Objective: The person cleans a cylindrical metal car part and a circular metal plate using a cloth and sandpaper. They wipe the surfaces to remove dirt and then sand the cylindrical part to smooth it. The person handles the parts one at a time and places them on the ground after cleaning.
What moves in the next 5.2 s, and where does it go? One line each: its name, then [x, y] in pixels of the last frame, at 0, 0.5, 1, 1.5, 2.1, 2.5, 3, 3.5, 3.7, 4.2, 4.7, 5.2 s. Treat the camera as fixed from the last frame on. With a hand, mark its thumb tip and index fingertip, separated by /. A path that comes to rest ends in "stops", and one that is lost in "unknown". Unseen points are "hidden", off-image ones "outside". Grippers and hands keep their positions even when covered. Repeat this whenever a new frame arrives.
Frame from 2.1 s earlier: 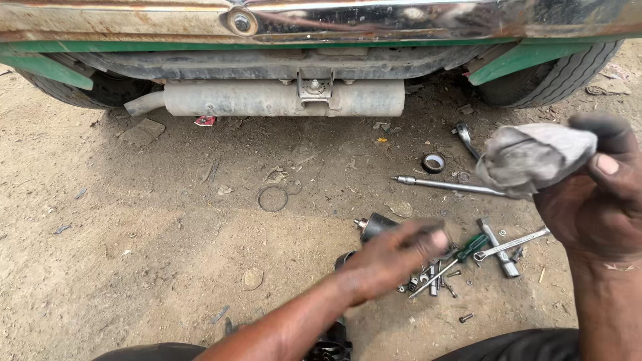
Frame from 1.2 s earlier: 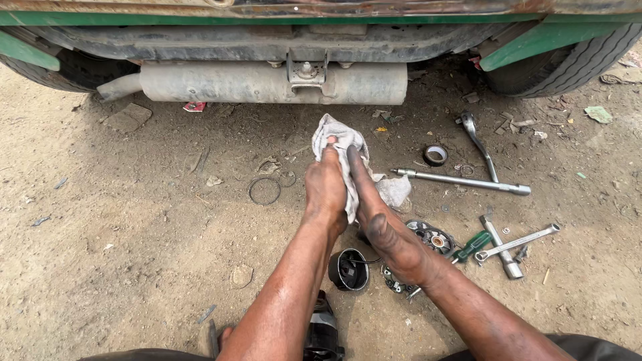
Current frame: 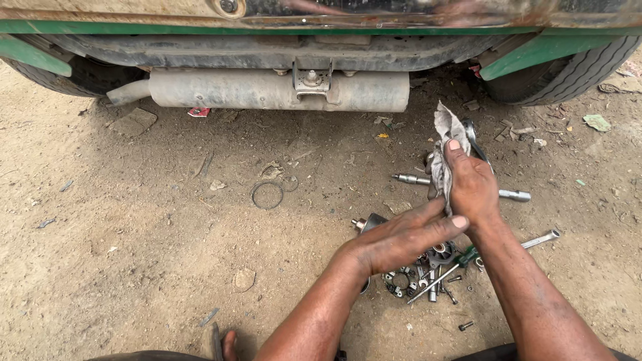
grey-white cloth rag: [446, 150] [402, 172] [418, 145] [381, 176] [339, 224] [425, 227] [430, 174] [416, 212] [453, 200] [443, 187] [386, 245] [468, 199]
left hand: [459, 217]/[445, 199] [408, 189]/[422, 188] [431, 193]/[409, 146] [345, 148]/[369, 125] [299, 158]/[362, 143] [377, 177]/[412, 176] [377, 189]/[408, 157] [384, 195]/[408, 144] [379, 173]/[444, 143] [437, 197]/[426, 151] [359, 164]/[418, 178] [437, 204]/[424, 162]
right hand: [456, 147]/[440, 174] [406, 178]/[408, 199] [421, 156]/[411, 153] [383, 185]/[376, 169] [338, 246]/[326, 202] [411, 185]/[402, 153] [433, 173]/[433, 149] [411, 184]/[396, 173] [454, 162]/[431, 162] [435, 166]/[428, 161] [389, 199]/[386, 188] [508, 139]/[451, 144]

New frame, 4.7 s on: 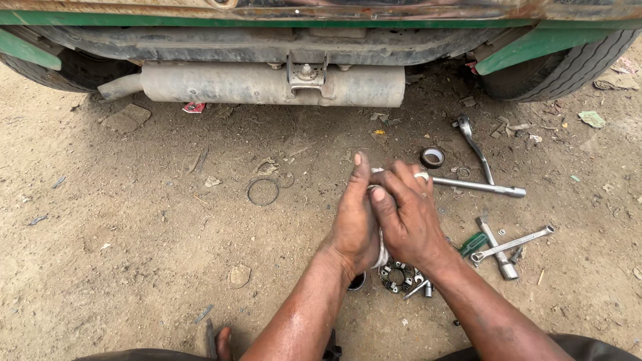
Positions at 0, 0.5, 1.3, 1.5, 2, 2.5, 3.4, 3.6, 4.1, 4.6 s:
grey-white cloth rag: [381, 241] [461, 194] [312, 178] [312, 176] [365, 185] [389, 176] [396, 216] [395, 222] [447, 155] [448, 154]
yellow-green circular plate with brush holders: [396, 276] [396, 276] [384, 272] [402, 237] [378, 206] [416, 168] [382, 165] [352, 157] [413, 190] [413, 206]
left hand: [353, 160]/[412, 174] [431, 199]/[418, 158] [295, 155]/[321, 147] [295, 150]/[318, 145] [341, 163]/[353, 170] [388, 175]/[383, 161] [383, 176]/[386, 169] [352, 160]/[361, 152] [417, 191]/[419, 175] [411, 202]/[410, 164]
right hand: [383, 194]/[381, 184] [500, 133]/[445, 139] [396, 287]/[400, 283] [408, 255]/[410, 254] [388, 212]/[378, 214] [412, 189]/[401, 182] [397, 189]/[414, 175] [398, 196]/[409, 187] [432, 163]/[437, 154] [434, 155]/[444, 139]

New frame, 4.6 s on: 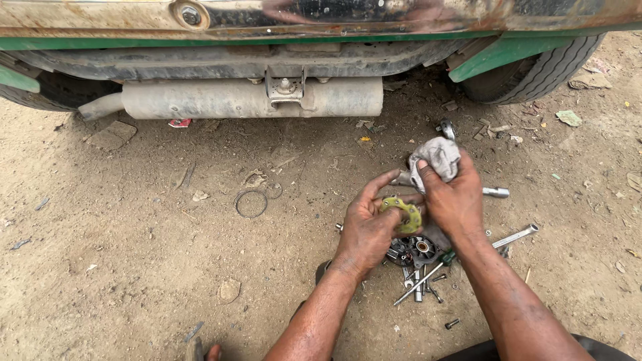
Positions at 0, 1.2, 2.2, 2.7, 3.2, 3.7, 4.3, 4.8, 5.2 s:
grey-white cloth rag: [434, 160] [380, 226] [416, 199] [412, 200] [410, 200] [421, 193] [423, 191] [435, 185] [409, 225]
yellow-green circular plate with brush holders: [400, 215] [317, 233] hidden hidden hidden hidden hidden hidden hidden
black cylindrical motor housing: hidden [367, 224] [397, 181] [392, 183] [391, 182] [398, 175] [401, 174] [410, 177] [397, 185]
red and silver motor armature: hidden [351, 220] [386, 185] [380, 186] [382, 183] [395, 174] [399, 171] [413, 158] [403, 173]
left hand: [399, 210]/[397, 171] [337, 183]/[328, 186] [384, 204]/[369, 177] [378, 203]/[363, 182] [369, 201]/[358, 186] [519, 330]/[489, 286] [404, 257]/[434, 222] [402, 199]/[356, 162] [390, 226]/[366, 213]
right hand: [420, 162]/[429, 146] [358, 252]/[371, 205] [391, 208]/[399, 159] [385, 208]/[393, 161] [386, 209]/[397, 161] [378, 205]/[409, 159] [380, 204]/[412, 160] [400, 189]/[414, 163] [403, 184]/[405, 167]

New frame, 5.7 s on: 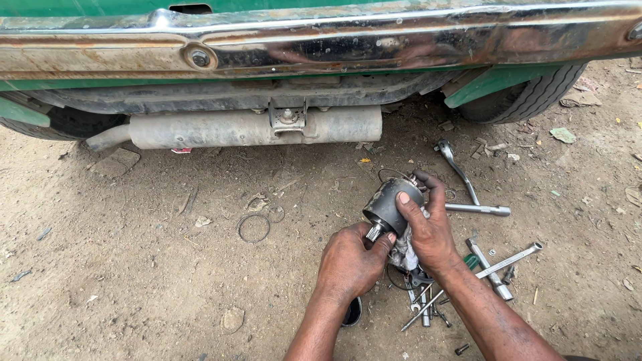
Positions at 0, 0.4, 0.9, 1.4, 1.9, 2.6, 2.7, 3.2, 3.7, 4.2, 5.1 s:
grey-white cloth rag: [404, 249] [408, 247] [439, 239] [460, 262] [515, 319] [602, 294] [473, 246] [400, 210] [436, 271] [394, 225] [430, 242]
yellow-green circular plate with brush holders: hidden hidden hidden hidden hidden hidden [371, 281] [357, 269] [361, 275] [366, 281] [353, 264]
black cylindrical motor housing: [393, 206] [402, 203] [421, 207] [396, 227] [366, 250] stops
red and silver motor armature: [381, 225] [383, 223] [367, 216] [422, 256] [456, 265] [499, 276] [404, 228] [357, 227] [371, 235] [364, 234] [359, 218]
left hand: [392, 241]/[377, 241] [391, 229]/[377, 233] [334, 209]/[341, 231] [377, 209]/[393, 237] [523, 299]/[487, 282] [360, 262]/[416, 209] [367, 231]/[399, 199] [344, 208]/[356, 224] [385, 221]/[373, 223] [365, 209]/[369, 225] [350, 203]/[354, 217]
right hand: [402, 199]/[419, 173] [415, 194]/[421, 179] [416, 206]/[434, 196] [369, 271]/[375, 225] [528, 310]/[497, 250] [469, 271]/[458, 212] [428, 267]/[419, 213] [422, 208]/[403, 200] [404, 214]/[391, 230] [394, 215]/[384, 212] [435, 195]/[409, 198]

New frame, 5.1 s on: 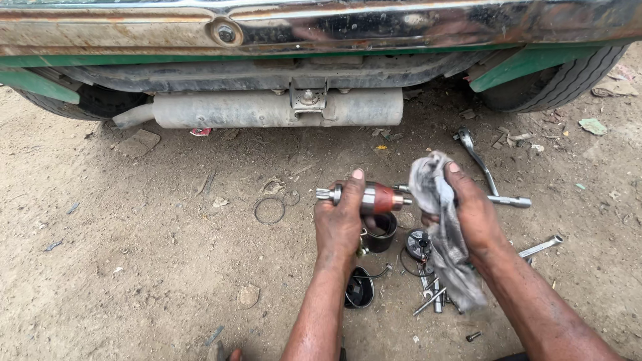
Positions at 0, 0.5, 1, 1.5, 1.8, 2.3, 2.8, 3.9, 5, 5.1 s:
grey-white cloth rag: [441, 221] [392, 243] [402, 211] [411, 226] [385, 216] [464, 203] [373, 202] [413, 331] stops
yellow-green circular plate with brush holders: [362, 244] [368, 250] [374, 256] [347, 239] [354, 239] [349, 251] [363, 252] [369, 255] [371, 258] [358, 242]
red and silver motor armature: [369, 198] [364, 210] [377, 208] [351, 204] [357, 201] [358, 212] [352, 210] [385, 203] [431, 208] [447, 195]
left hand: [360, 182]/[364, 197] [385, 202]/[374, 211] [379, 190]/[376, 209] [339, 182]/[352, 201] [356, 183]/[367, 201] [350, 187]/[355, 200] [348, 189]/[373, 204] [373, 189]/[383, 203] [382, 208]/[371, 178] [359, 199]/[361, 181]
right hand: [447, 176]/[421, 179] [398, 191]/[383, 200] [412, 181]/[401, 192] [421, 178]/[405, 176] [385, 193]/[388, 184] [436, 175]/[486, 144] [389, 205]/[390, 191] [418, 209]/[399, 193] [431, 236]/[415, 206] [453, 214]/[430, 192]

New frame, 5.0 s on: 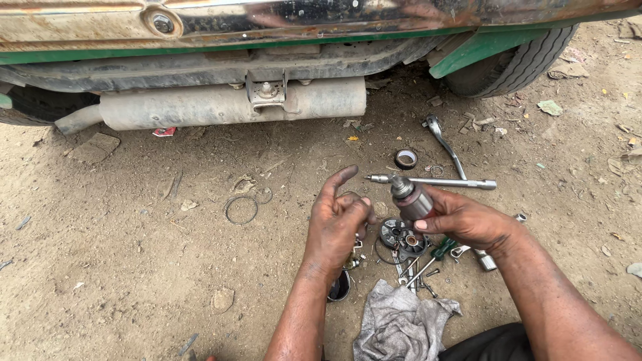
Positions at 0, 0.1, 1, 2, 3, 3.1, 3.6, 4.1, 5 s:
grey-white cloth rag: [401, 323] [401, 323] [401, 323] [416, 265] [327, 229] [331, 244] [339, 254] [351, 201] [339, 240]
yellow-green circular plate with brush holders: [355, 253] [342, 237] [324, 219] [348, 201] [309, 197] [319, 201] [334, 206] [330, 212] [304, 200]
red and silver motor armature: [412, 200] [427, 185] [478, 206] hidden [479, 215] stops
left hand: [364, 202]/[352, 173] [341, 195]/[342, 176] [307, 205]/[312, 187] [333, 195]/[321, 184] [264, 174]/[312, 171] [277, 179]/[328, 175] [280, 184]/[346, 170] [291, 186]/[352, 176] [256, 186]/[317, 172]
right hand: [414, 228]/[398, 198] [434, 204]/[412, 183] [461, 210]/[491, 216] [422, 200]/[408, 197] [351, 272]/[318, 235] [354, 266]/[321, 224] [358, 251]/[322, 207] [354, 253]/[330, 203] [367, 248]/[334, 199]

